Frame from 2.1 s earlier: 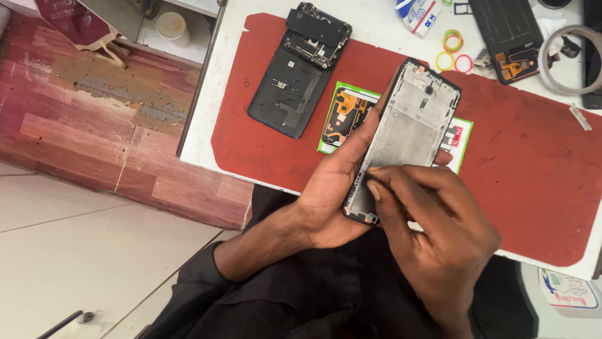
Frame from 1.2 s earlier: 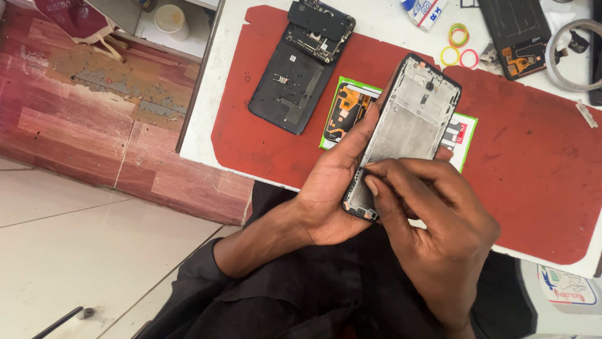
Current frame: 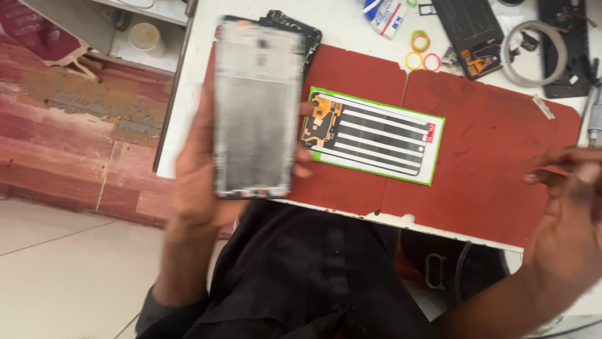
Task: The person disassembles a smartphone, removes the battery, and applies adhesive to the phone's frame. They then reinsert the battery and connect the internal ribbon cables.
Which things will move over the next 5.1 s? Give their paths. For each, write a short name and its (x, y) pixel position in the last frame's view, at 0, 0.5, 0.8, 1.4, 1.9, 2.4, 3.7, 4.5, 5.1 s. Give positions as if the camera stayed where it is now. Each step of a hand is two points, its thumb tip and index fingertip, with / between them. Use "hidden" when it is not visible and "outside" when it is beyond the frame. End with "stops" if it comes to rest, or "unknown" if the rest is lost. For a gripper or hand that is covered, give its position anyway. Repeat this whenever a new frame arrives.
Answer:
smartphone frame with circuit board: (258, 108) (270, 157) (342, 233) (342, 213) (386, 219) (384, 213) (364, 165) (389, 98) (348, 128)
yellow-edged phone battery: hidden hidden hidden hidden (379, 217) (380, 213) (390, 181) (362, 172) (343, 166)
small dark flat pry blade: hidden (527, 130) (514, 124) stops
left hand: (197, 92)/(278, 69) (222, 134)/(268, 81) (333, 230)/(364, 149) (341, 202)/(385, 158) (360, 273)/(399, 217) (358, 264)/(382, 162) (337, 233)/(366, 82) (333, 175)/(379, 67) (289, 88)/(383, 91)
right hand: (579, 169)/(562, 171) (523, 137)/(550, 127) (493, 211)/(440, 173) (433, 204)/(420, 179) (471, 196)/(474, 195) (414, 233)/(426, 213) (385, 208)/(395, 204) (348, 190)/(387, 139) (362, 162)/(385, 142)

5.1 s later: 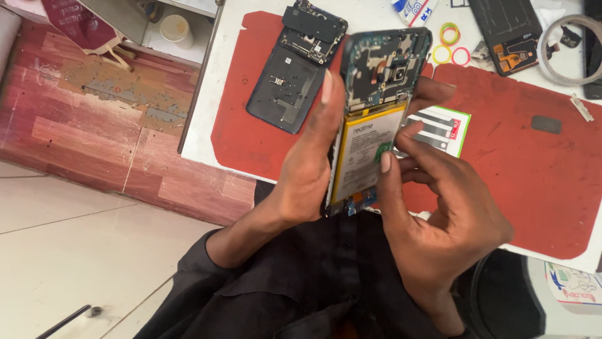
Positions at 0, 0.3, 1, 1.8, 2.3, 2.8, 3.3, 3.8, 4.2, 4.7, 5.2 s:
smartphone frame with circuit board: (374, 118) (376, 114) (439, 127) (401, 81) (394, 79) (395, 87) (402, 99) (371, 103) (354, 105) (350, 109) (327, 125)
yellow-edged phone battery: (367, 155) (369, 153) hidden hidden hidden hidden hidden (369, 143) (389, 133) (400, 135) (376, 143)
small dark flat pry blade: (546, 124) (546, 124) (546, 124) (546, 124) (546, 124) (546, 124) (546, 124) (546, 124) (546, 124) (546, 124) (532, 121)
left hand: (319, 75)/(412, 83) (325, 89)/(416, 86) (454, 196)/(413, 70) (400, 118)/(391, 36) (396, 115)/(385, 29) (400, 122)/(380, 43) (408, 140)/(382, 54) (370, 90)/(377, 41) (319, 61)/(396, 69) (395, 151)/(387, 63) (366, 136)/(354, 66)
right hand: (386, 153)/(411, 134) (381, 154)/(406, 135) (403, 205)/(397, 170) (348, 178)/(377, 112) (342, 182)/(386, 118) (341, 186)/(372, 121) (336, 191)/(401, 109) (344, 168)/(409, 78) (376, 169)/(424, 109) (383, 170)/(417, 144) (535, 133)/(552, 116)

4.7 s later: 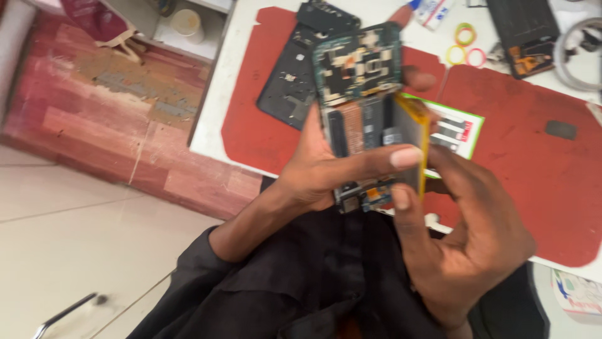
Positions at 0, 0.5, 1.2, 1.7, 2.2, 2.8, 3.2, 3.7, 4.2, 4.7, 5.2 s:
smartphone frame with circuit board: (360, 113) (335, 128) (348, 119) (338, 120) (344, 125) (356, 133) (352, 133) (355, 132) (354, 132) (351, 132) (349, 135)
yellow-edged phone battery: (411, 141) (385, 147) (404, 133) (398, 134) (413, 121) (426, 110) (420, 111) (426, 113) (425, 113) (417, 112) (417, 112)
small dark flat pry blade: (561, 129) (547, 126) (468, 186) (395, 243) (395, 173) (413, 164) (359, 163) (352, 170) (352, 172) (356, 176) (351, 177)
left hand: (406, 157)/(399, 66) (375, 140)/(364, 68) (372, 128)/(380, 78) (378, 131)/(363, 94) (375, 125)/(360, 75) (337, 104)/(377, 80) (331, 107)/(375, 92) (335, 100)/(383, 86) (332, 104)/(378, 88) (333, 109)/(373, 93) (334, 130)/(367, 135)
right hand: (393, 177)/(429, 150) (548, 139)/(567, 122) (541, 194)/(545, 200) (415, 236)/(427, 229) (422, 181)/(431, 176) (423, 166)/(436, 157) (376, 172)/(381, 146) (374, 176)/(381, 155) (378, 180)/(379, 161) (387, 179)/(377, 158) (384, 183)/(365, 160)

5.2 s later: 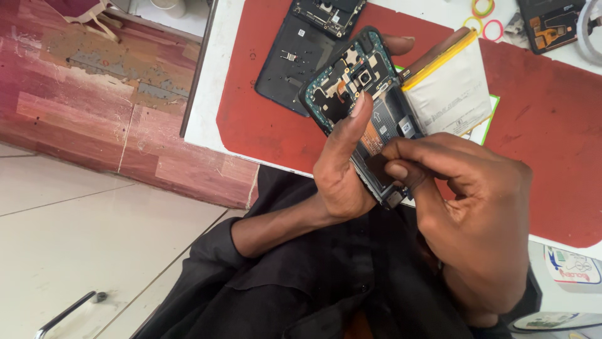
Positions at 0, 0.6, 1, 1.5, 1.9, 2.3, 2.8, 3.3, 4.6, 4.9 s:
smartphone frame with circuit board: (367, 115) (374, 112) (373, 115) (371, 119) (369, 117) (371, 118) (373, 121) (375, 120) (382, 126) (375, 125)
small dark flat pry blade: (379, 167) (384, 163) (381, 159) (377, 160) (378, 162) (377, 159) (380, 160) (377, 157) (447, 169) (533, 148)
left hand: (350, 109)/(388, 115) (347, 103)/(394, 103) (346, 117)/(387, 112) (361, 143)/(384, 122) (362, 144)/(382, 116) (346, 104)/(389, 76) (344, 111)/(393, 79) (366, 142)/(386, 113) (351, 113)/(397, 75) (334, 108)/(399, 60)
right hand: (409, 170)/(389, 145) (399, 166)/(403, 142) (395, 164)/(396, 148) (410, 168)/(393, 140) (409, 164)/(390, 141) (393, 166)/(392, 144) (402, 158)/(400, 138) (393, 154)/(398, 138) (475, 170)/(478, 159) (544, 144)/(553, 141)

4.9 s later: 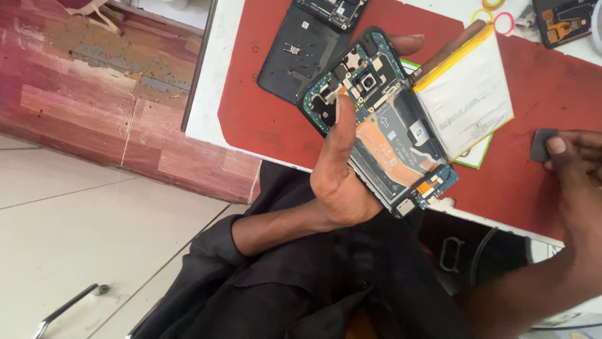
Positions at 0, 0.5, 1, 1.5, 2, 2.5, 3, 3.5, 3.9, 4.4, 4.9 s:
smartphone frame with circuit board: (380, 121) (376, 112) (369, 114) (367, 110) (369, 115) (368, 118) (365, 116) (365, 115) (361, 114) (379, 104) (384, 103)
yellow-edged phone battery: (463, 92) (450, 74) (432, 73) (426, 64) (423, 71) (417, 68) (410, 61) (403, 63) (415, 56) (458, 74) (456, 84)
small dark flat pry blade: (543, 145) (537, 144) (537, 144) (537, 144) (537, 144) (537, 144) (537, 144) (537, 144) (541, 151) (544, 156) (527, 158)
left hand: (338, 103)/(406, 52) (346, 115)/(387, 67) (373, 154)/(345, 115) (313, 135)/(389, 123) (313, 148)/(382, 134) (314, 149)/(378, 64) (318, 157)/(375, 69) (323, 151)/(374, 58) (296, 142)/(370, 57) (286, 68)/(402, 25) (296, 61)/(411, 27)
right hand: (554, 141)/(564, 137) (382, 176)/(399, 156) (371, 170)/(382, 156) (379, 172)/(386, 155) (375, 168)/(382, 156) (376, 171)/(387, 156) (373, 164)/(387, 151) (358, 158)/(377, 144) (488, 142)/(514, 132) (549, 155)/(566, 153) (523, 163)/(546, 165)

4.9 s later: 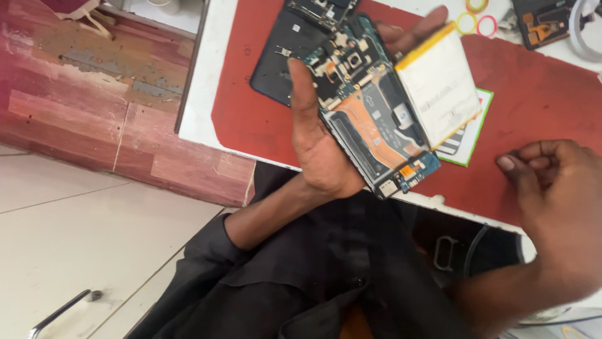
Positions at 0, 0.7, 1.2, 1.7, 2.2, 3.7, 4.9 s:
smartphone frame with circuit board: (372, 105) (379, 114) (376, 113) (375, 114) (375, 116) (377, 115) (366, 117)
yellow-edged phone battery: (438, 87) (441, 87) (436, 84) (433, 84) (433, 86) (429, 84) (421, 86)
small dark flat pry blade: (508, 158) (389, 137) (349, 126) (350, 124) (345, 126) (358, 131) (341, 132)
left hand: (287, 66)/(394, 34) (315, 73)/(405, 61) (317, 70)/(406, 66) (317, 71)/(403, 74) (316, 74)/(403, 69) (319, 76)/(405, 76) (314, 75)/(398, 77)
right hand: (505, 163)/(525, 165) (407, 139)/(420, 115) (376, 123)/(379, 106) (375, 123)/(380, 108) (371, 122)/(372, 107) (377, 130)/(388, 113) (365, 131)/(369, 117)

